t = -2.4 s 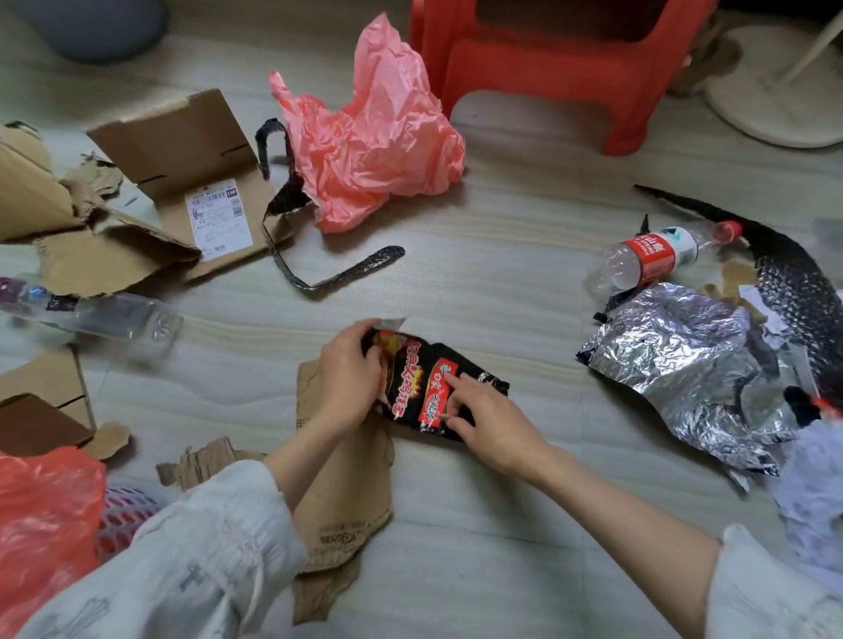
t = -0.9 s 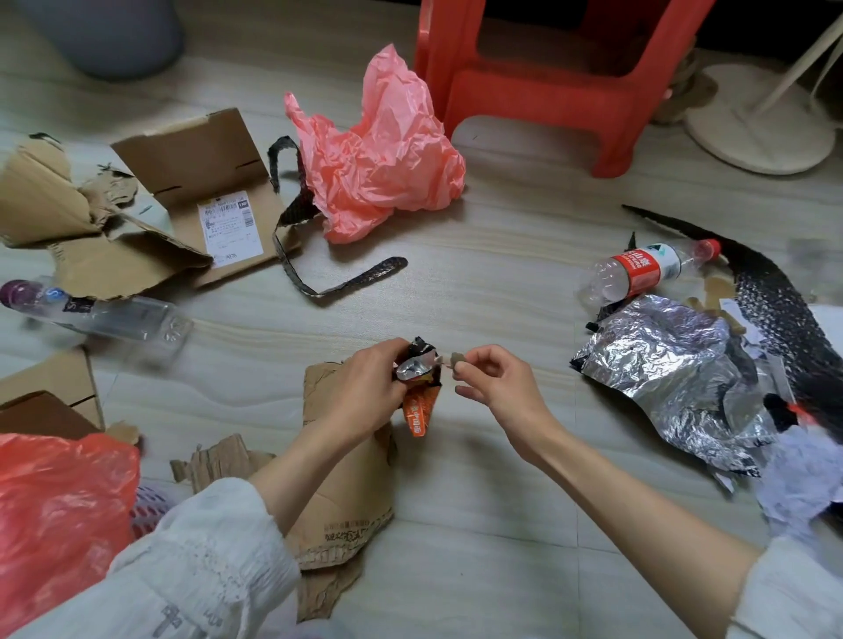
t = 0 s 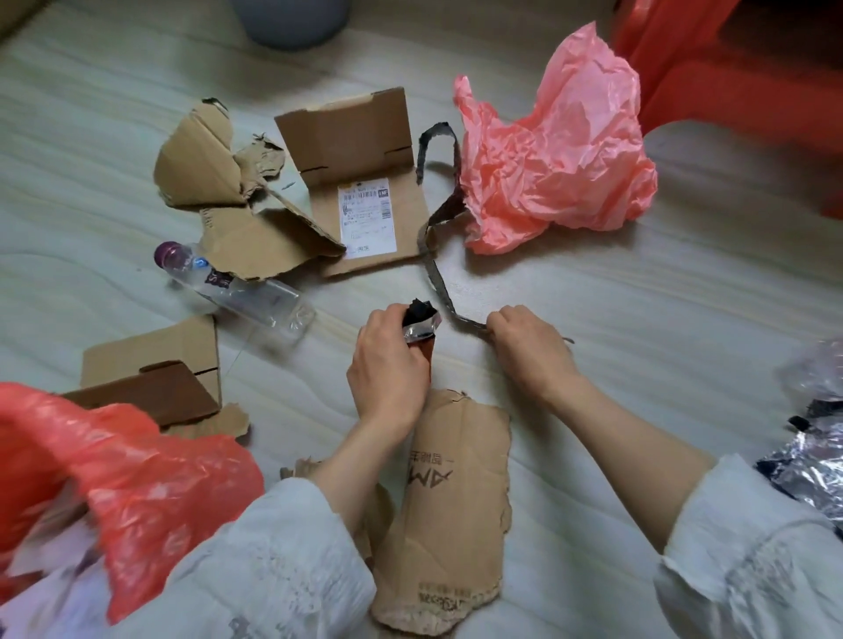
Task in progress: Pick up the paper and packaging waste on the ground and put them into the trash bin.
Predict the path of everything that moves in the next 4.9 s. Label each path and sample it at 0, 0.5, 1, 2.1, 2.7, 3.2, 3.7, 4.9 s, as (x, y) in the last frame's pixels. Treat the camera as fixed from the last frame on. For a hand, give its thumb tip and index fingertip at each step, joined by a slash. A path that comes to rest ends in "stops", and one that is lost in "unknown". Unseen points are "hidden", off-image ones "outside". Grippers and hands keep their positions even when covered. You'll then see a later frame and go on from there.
black and red snack wrapper: (420, 327) (428, 332) hidden outside outside outside outside (185, 560)
narrow black bubble wrap strip: (431, 250) (498, 327) hidden outside outside hidden outside (97, 515)
left hand: (397, 342)/(408, 308) (396, 354)/(410, 282) unknown
right hand: (501, 332)/(495, 329) (578, 348)/(561, 339) unknown

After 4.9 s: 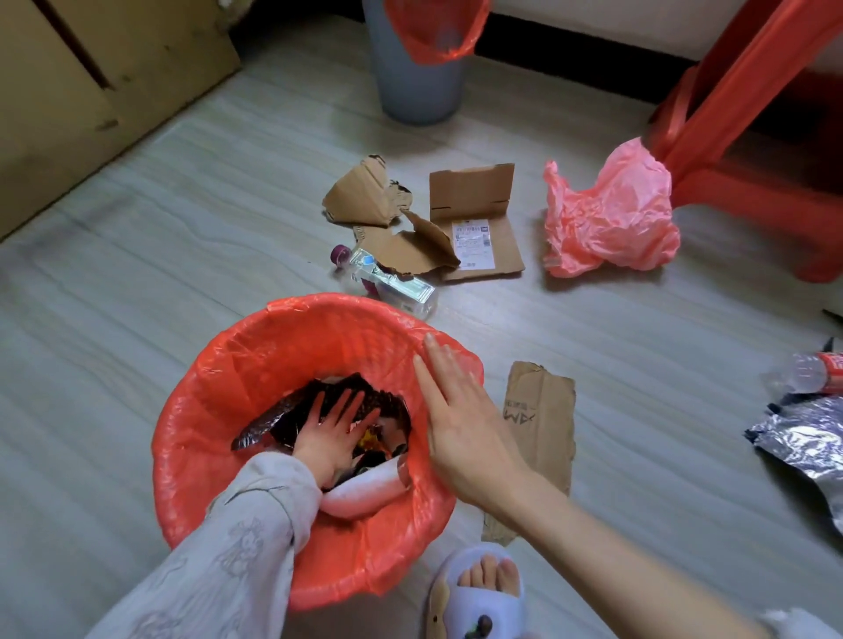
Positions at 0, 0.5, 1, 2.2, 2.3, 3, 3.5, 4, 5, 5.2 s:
black and red snack wrapper: (369, 441) (353, 474) hidden hidden hidden hidden hidden hidden hidden hidden
narrow black bubble wrap strip: (323, 402) (385, 456) hidden hidden hidden hidden hidden hidden hidden hidden
large silver foil wrapper with black outside: (806, 448) (806, 448) (806, 448) (814, 480) (799, 490) outside outside outside outside outside
left hand: (368, 446)/(376, 405) (341, 412)/(375, 349) outside (802, 584)/outside (772, 573)/(808, 578) outside outside (840, 554)/(776, 532) outside outside
right hand: (430, 404)/(413, 344) (461, 407)/(434, 339) outside outside outside outside outside outside outside outside

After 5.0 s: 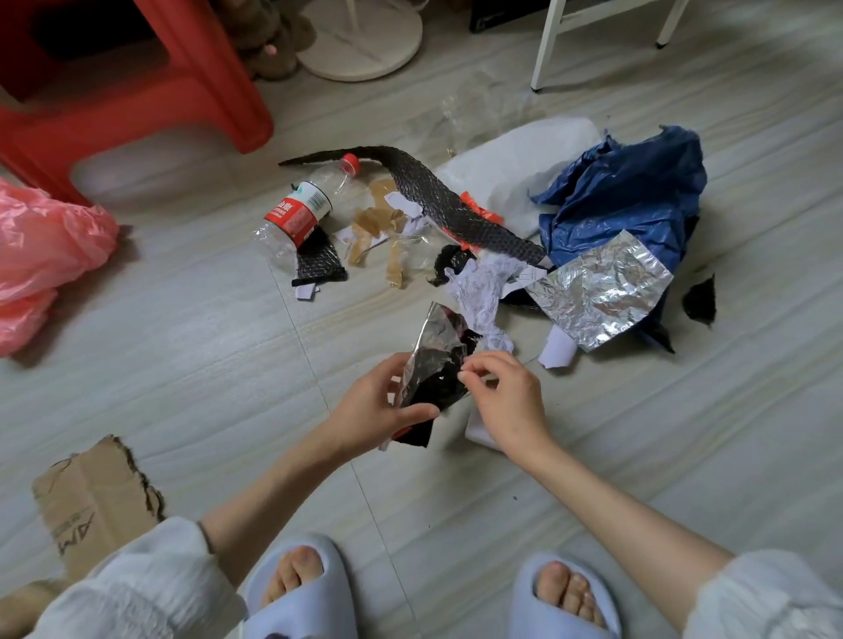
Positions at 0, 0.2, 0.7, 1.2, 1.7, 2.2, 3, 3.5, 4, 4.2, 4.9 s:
large silver foil wrapper with black outside: (435, 369) (425, 386) (422, 388) (428, 389) (414, 410) (430, 407) (379, 411) (345, 413) (327, 412) (319, 406) hidden
white foam block: (479, 430) (479, 430) hidden hidden hidden hidden (484, 413) (417, 414) (409, 409) (407, 413) hidden
small printed paper scrap: (437, 356) (437, 356) (437, 356) (437, 356) (437, 356) (437, 356) (437, 356) (437, 356) (437, 356) (426, 365) outside
left hand: (438, 405)/(432, 362) (416, 382)/(415, 364) (422, 383)/(412, 363) (419, 385)/(410, 357) (423, 391)/(430, 388) (401, 332)/(439, 369) (388, 407)/(388, 378) (340, 414)/(347, 398) (323, 409)/(327, 402) (311, 408)/(324, 396) outside
right hand: (463, 373)/(459, 372) (452, 373)/(449, 371) (421, 391)/(444, 338) (442, 390)/(437, 382) (421, 400)/(420, 373) (446, 372)/(448, 378) (462, 433)/(494, 366) (418, 443)/(411, 371) (417, 439)/(417, 374) (430, 461)/(416, 394) outside

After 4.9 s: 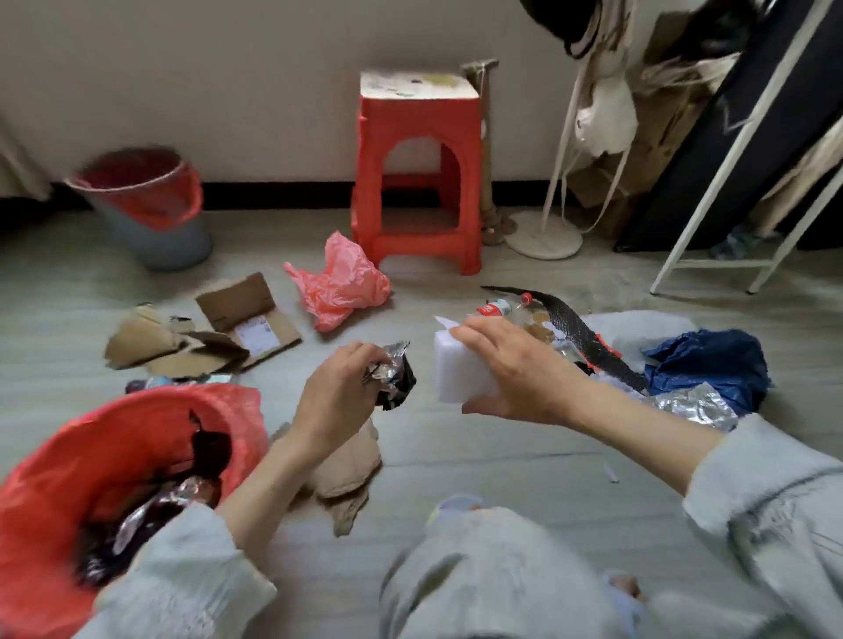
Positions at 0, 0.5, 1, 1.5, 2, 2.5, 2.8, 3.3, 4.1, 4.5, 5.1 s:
large silver foil wrapper with black outside: (391, 377) (93, 511) (125, 530) (116, 527) (86, 504) stops
white foam block: (462, 366) (74, 480) (144, 520) (130, 492) hidden hidden hidden hidden hidden hidden hidden
crumpled white tissue: (584, 392) (584, 392) (584, 392) (584, 392) (584, 392) (584, 392) (584, 392) (563, 413) (560, 428) (552, 443) (507, 435)
curled white paper piece: (636, 430) (636, 430) (636, 430) (636, 430) (636, 430) (636, 430) (636, 430) (637, 431) (635, 433) (614, 438) (568, 434)
left hand: (371, 384)/(385, 362) (57, 538)/(53, 514) (143, 554)/(153, 534) (85, 506)/(122, 484) (396, 361)/(414, 341) (562, 411)/(571, 407) (550, 423)/(562, 418) (565, 451)/(563, 434) (552, 437)/(575, 421) (553, 440)/(557, 447) (510, 425)/(510, 430)
right hand: (470, 421)/(460, 337) (123, 510)/(104, 422) (157, 522)/(163, 488) (178, 471)/(173, 451) (474, 353)/(472, 336) (634, 423)/(621, 417) (602, 474)/(595, 456) (639, 453)/(633, 444) (633, 451)/(624, 448) (624, 456)/(613, 446) (555, 448)/(548, 446)

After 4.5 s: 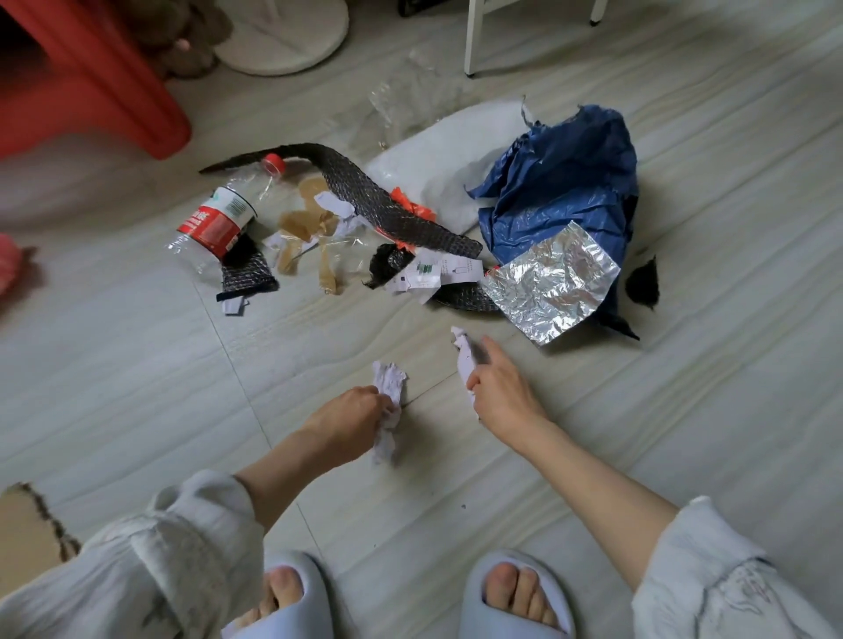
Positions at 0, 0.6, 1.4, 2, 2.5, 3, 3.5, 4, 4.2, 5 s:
crumpled white tissue: (387, 402) (316, 436) (314, 476) (310, 426) outside outside stops
curled white paper piece: (466, 362) (407, 387) (406, 395) (386, 375) outside outside (6, 222) stops
left hand: (377, 418)/(389, 417) (276, 462)/(286, 460) (230, 559)/(260, 533) (202, 504)/(226, 466) unknown
right hand: (484, 388)/(469, 372) (379, 435)/(369, 433) (378, 475)/(370, 473) (353, 452)/(340, 455) unknown

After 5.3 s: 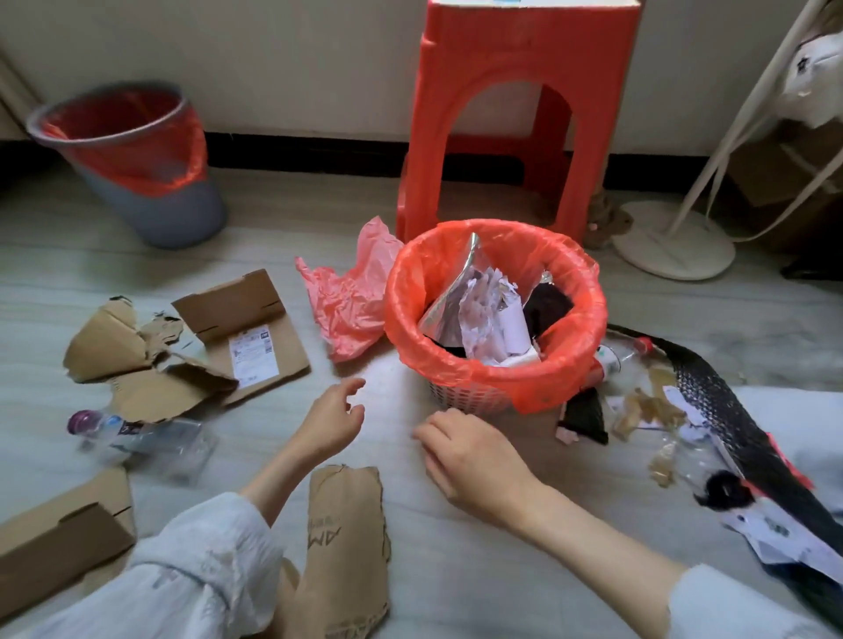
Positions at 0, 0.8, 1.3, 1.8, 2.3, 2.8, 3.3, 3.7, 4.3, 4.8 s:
pink plastic bag: (349, 296) (346, 301) (333, 449) (416, 615) outside outside outside outside outside (596, 362)
left hand: (359, 402)/(364, 374) (331, 352)/(330, 344) (381, 508)/(393, 495) (417, 634)/(371, 445) (447, 621)/(497, 534) unknown
right hand: (423, 445)/(422, 445) (411, 478)/(407, 440) (386, 471)/(383, 486) (517, 581)/(468, 581) outside/(604, 620) outside/(724, 613) outside outside/(722, 561) unknown

